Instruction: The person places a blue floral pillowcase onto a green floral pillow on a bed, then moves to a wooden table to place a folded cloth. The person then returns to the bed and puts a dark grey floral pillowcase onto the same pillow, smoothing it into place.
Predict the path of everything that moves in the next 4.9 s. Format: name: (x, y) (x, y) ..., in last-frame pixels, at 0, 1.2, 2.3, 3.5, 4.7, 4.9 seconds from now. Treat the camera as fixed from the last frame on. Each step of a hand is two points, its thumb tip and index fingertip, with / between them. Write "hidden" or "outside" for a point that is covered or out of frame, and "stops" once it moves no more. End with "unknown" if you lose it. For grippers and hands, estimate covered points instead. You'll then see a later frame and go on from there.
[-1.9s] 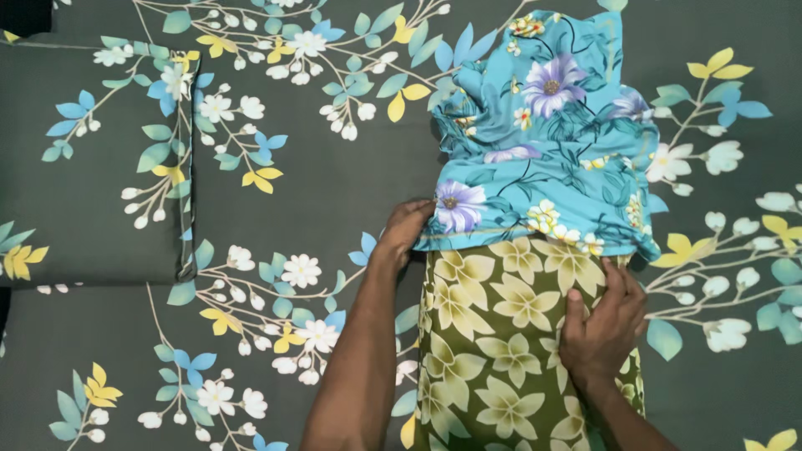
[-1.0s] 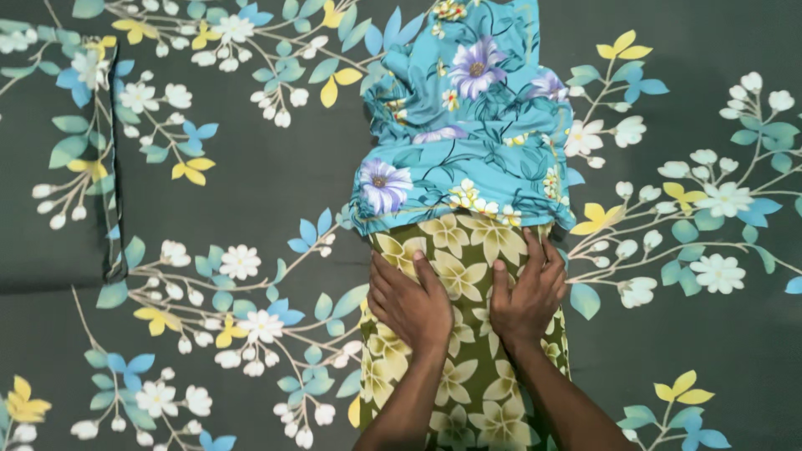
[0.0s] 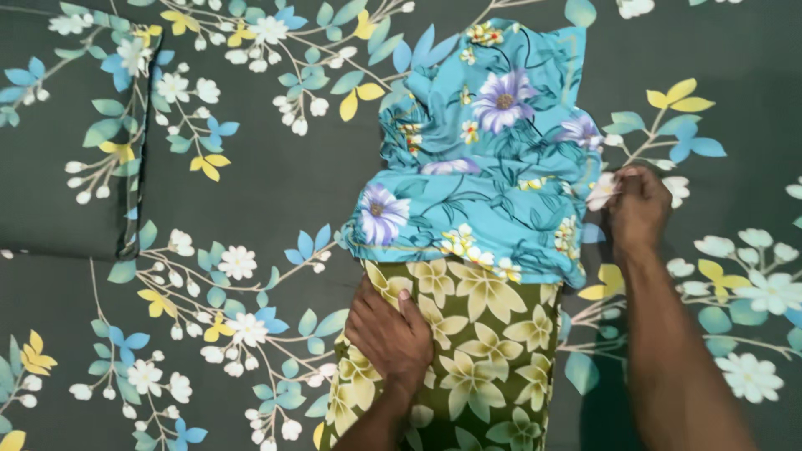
blue floral pillowcase: (482, 157) (506, 143) (514, 140) (473, 151) (443, 293) (443, 331)
left hand: (406, 293)/(363, 275) (406, 286)/(363, 265) (402, 287)/(367, 269) (333, 159)/(346, 160) (334, 373)/(346, 362) (310, 433)/(328, 409)
right hand: (628, 174)/(614, 182) (468, 241)/(482, 217) (608, 150)/(602, 158) (606, 184)/(595, 179) (550, 393)/(545, 374) (579, 449)/(561, 424)

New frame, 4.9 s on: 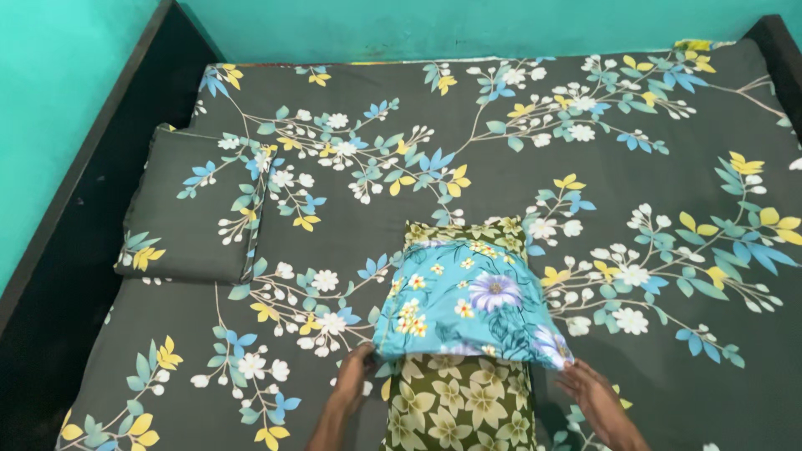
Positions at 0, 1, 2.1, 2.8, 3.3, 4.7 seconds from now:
blue floral pillowcase: (466, 303) (481, 278) (460, 376) (460, 376) (458, 384) (454, 368)
left hand: (371, 343)/(382, 337) (356, 288)/(364, 289) (421, 359)/(429, 340) (438, 329)/(433, 327) (396, 342)/(391, 339) (381, 323)/(383, 328)
right hand: (569, 360)/(557, 356) (613, 323)/(606, 315) (490, 360)/(486, 338) (478, 335)/(480, 329) (508, 342)/(515, 339) (533, 371)/(540, 371)

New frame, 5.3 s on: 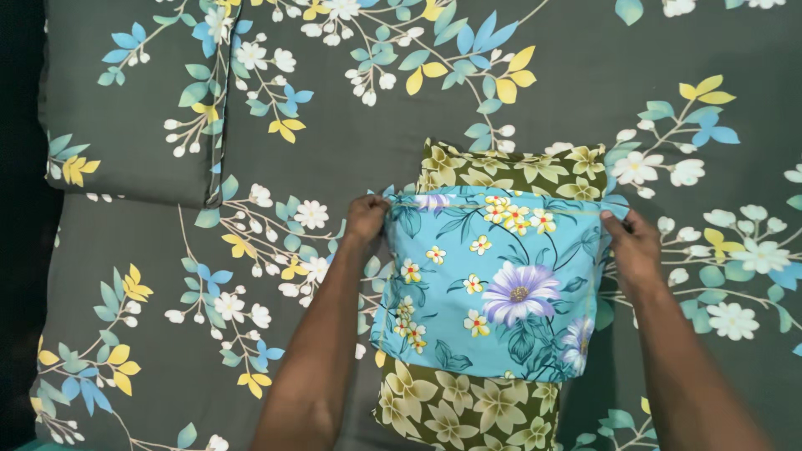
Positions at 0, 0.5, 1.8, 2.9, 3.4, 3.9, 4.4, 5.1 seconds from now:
blue floral pillowcase: (491, 282) (497, 270) (524, 153) (486, 241) (476, 234) (523, 227) (529, 239) (548, 255)
left hand: (388, 202)/(391, 204) (399, 187)/(400, 183) (385, 219)/(383, 200) (407, 259)/(396, 249) (406, 237)/(408, 226) (533, 208)/(517, 172) (565, 225)/(555, 197) (553, 184)/(544, 184)
right hand: (607, 214)/(604, 208) (617, 201)/(614, 196) (671, 249)/(667, 233) (447, 298)/(465, 256) (434, 329)/(453, 276) (481, 318)/(512, 261) (588, 299)/(568, 297) (607, 190)/(603, 191)

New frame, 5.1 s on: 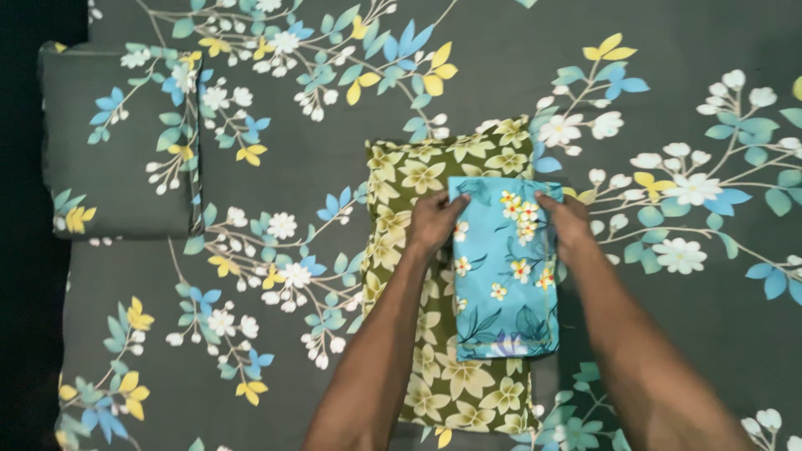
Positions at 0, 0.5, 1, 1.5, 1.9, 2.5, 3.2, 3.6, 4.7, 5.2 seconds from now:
blue floral pillowcase: (505, 266) (500, 104) (449, 207) (455, 208) (457, 233) (418, 214) stops
left hand: (470, 198)/(468, 198) (415, 99)/(420, 93) (371, 304)/(383, 295) (409, 265)/(391, 248) (403, 293)/(405, 297) (419, 217)/(412, 182) (407, 187)/(382, 151) (407, 185)/(384, 148) (399, 269)/(380, 225) (367, 290)/(376, 269)
right hand: (537, 196)/(540, 196) (572, 102)/(583, 84) (487, 304)/(487, 285) (477, 267)/(500, 259) (482, 299)/(492, 298) (422, 217)/(418, 187) (414, 201)/(416, 166) (414, 197)/(416, 164) (425, 281)/(462, 219) (462, 295)/(460, 279)

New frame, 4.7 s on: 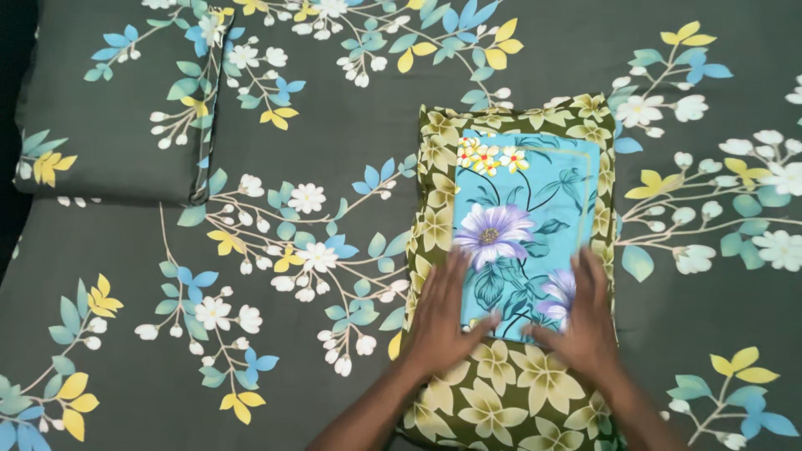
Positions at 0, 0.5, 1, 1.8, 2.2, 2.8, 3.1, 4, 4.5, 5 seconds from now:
blue floral pillowcase: (521, 236) (510, 251) (509, 258) (523, 226) (529, 229) (528, 239) (530, 226) (556, 191) (664, 188) (712, 250)
left hand: (494, 311)/(467, 253) (437, 336)/(454, 309) (441, 310)/(452, 300) (456, 188)/(447, 195) (517, 217)/(502, 177) (514, 227)/(477, 179) (506, 214)/(458, 174) (496, 157)/(478, 162) (582, 150)/(544, 153) (658, 278)/(597, 254)
right hand: (522, 329)/(577, 253) (561, 351)/(560, 329) (588, 342)/(586, 321) (578, 182)/(591, 189) (529, 234)/(536, 197) (527, 242)/(571, 199) (539, 234)/(601, 195) (626, 165)/(623, 174) outside outside

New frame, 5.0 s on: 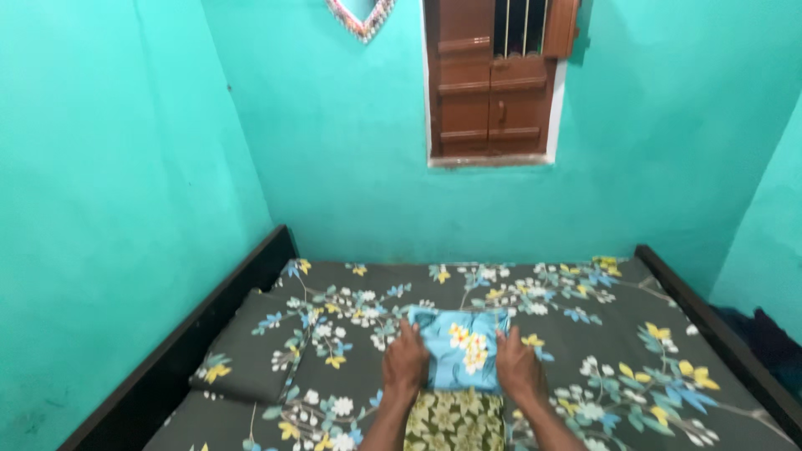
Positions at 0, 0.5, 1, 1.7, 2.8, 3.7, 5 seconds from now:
blue floral pillowcase: (460, 348) (377, 382) outside outside outside outside outside
left hand: (417, 328)/(411, 328) (329, 368)/(319, 373) outside outside outside outside outside
right hand: (498, 334)/(508, 340) (416, 360)/(425, 355) outside outside outside outside outside

